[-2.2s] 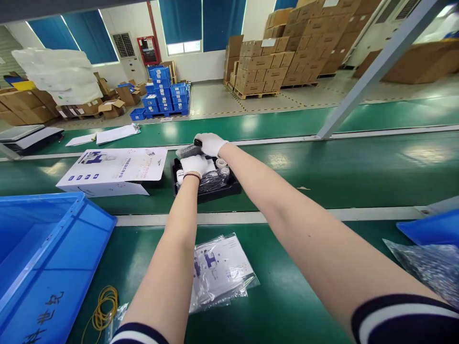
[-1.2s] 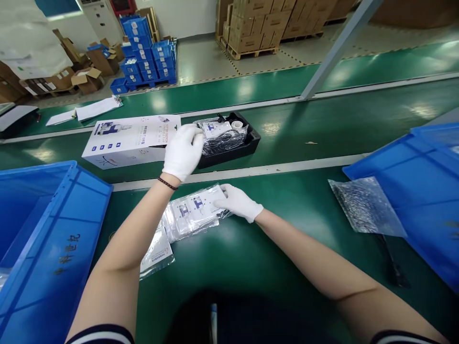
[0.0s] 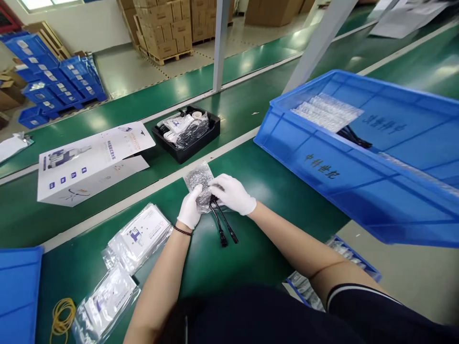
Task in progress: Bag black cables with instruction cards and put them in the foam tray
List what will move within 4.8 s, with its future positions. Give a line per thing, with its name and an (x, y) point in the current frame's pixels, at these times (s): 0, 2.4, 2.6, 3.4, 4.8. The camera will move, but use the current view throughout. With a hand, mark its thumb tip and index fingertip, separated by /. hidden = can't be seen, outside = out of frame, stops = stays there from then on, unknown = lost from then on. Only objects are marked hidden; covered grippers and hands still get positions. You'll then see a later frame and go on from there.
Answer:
bubble-wrapped black cable: (203, 189) (206, 195) (204, 196) (195, 191) (193, 187)
bagged instruction card: (196, 176) (222, 200) (222, 200) (214, 191) (207, 179)
bunch of bubble-wrapped black cables: hidden (399, 157) (381, 155) (265, 141) (249, 169)
left hand: (203, 183)/(208, 182) (206, 190)/(209, 185) (206, 191)/(208, 185) (194, 191)/(197, 185) (194, 196)/(194, 183)
right hand: (210, 188)/(208, 188) (349, 134)/(351, 132) unknown

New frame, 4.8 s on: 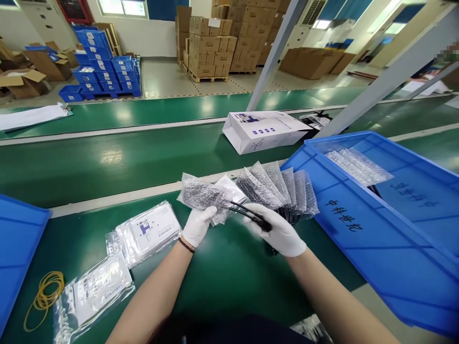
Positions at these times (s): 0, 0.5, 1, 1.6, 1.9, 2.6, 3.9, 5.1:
bubble-wrapped black cable: (208, 197) (216, 215) (218, 202) (228, 205) (233, 202) (237, 212) (239, 201) (238, 200)
bagged instruction card: (227, 193) (224, 194) (229, 195) (212, 198) (218, 208) (217, 199) stops
left hand: (216, 205)/(217, 193) (227, 226)/(225, 214) (208, 198)/(219, 198) (230, 224)/(227, 207) (229, 218)/(225, 213) (210, 208)/(221, 206) (212, 202)/(211, 188) (207, 200)/(203, 192)
right hand: (264, 213)/(245, 207) (233, 226)/(232, 204) (226, 226)/(218, 222) (221, 245)/(243, 189) (230, 222)/(230, 201) (238, 220)/(236, 205) (232, 222)/(237, 200) (230, 217)/(237, 200)

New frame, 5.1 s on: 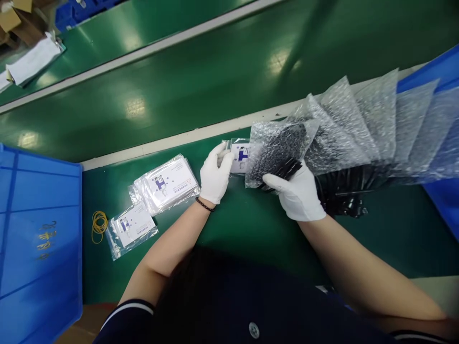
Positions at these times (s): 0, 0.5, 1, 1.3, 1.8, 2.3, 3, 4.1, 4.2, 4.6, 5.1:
bubble-wrapped black cable: (278, 153) (290, 150) (283, 152) (280, 153) (281, 152) (279, 153) (292, 146) (279, 155) stops
bagged instruction card: (242, 157) (250, 147) (245, 149) (244, 150) (245, 153) (244, 157) (253, 155) (241, 160) stops
left hand: (230, 154)/(225, 143) (241, 163)/(243, 152) (238, 160)/(235, 149) (237, 159)/(234, 148) (235, 159)/(233, 147) (241, 164)/(237, 161) (250, 171)/(248, 172) (247, 167)/(243, 169) stops
right hand: (261, 177)/(277, 152) (273, 166)/(288, 141) (270, 170)/(286, 141) (269, 171)/(281, 144) (273, 170)/(280, 144) (268, 172)/(278, 146) (281, 164)/(290, 139) (272, 170)/(275, 146) (271, 170)/(276, 144) (270, 171)/(275, 145) (267, 171)/(273, 145)

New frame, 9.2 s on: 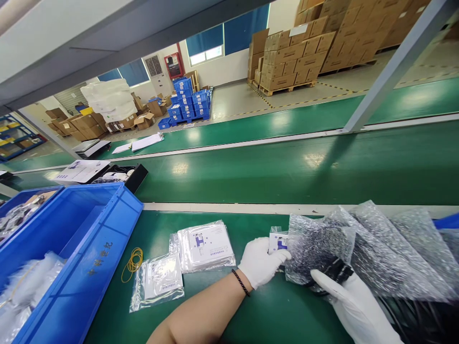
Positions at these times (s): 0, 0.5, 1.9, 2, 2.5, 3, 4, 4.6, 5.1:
bubble-wrapped black cable: (319, 250) (319, 251) (325, 257) (321, 256) (311, 253) (314, 250) (206, 151) (222, 158) (222, 158)
bagged instruction card: (280, 243) (280, 243) (289, 253) (288, 251) (165, 155) (183, 160) (215, 168) (225, 166) (231, 170)
left hand: (289, 253)/(284, 255) (289, 254)/(285, 254) (288, 253)/(284, 236) (279, 240)/(283, 236) (156, 153)/(161, 142) unknown
right hand: (309, 266)/(312, 245) (311, 268)/(315, 245) (311, 270)/(314, 252) (309, 272)/(311, 257) (304, 267)/(308, 256) (302, 265)/(319, 266) (216, 152)/(210, 147) (223, 159)/(229, 154) (226, 165)/(230, 159)

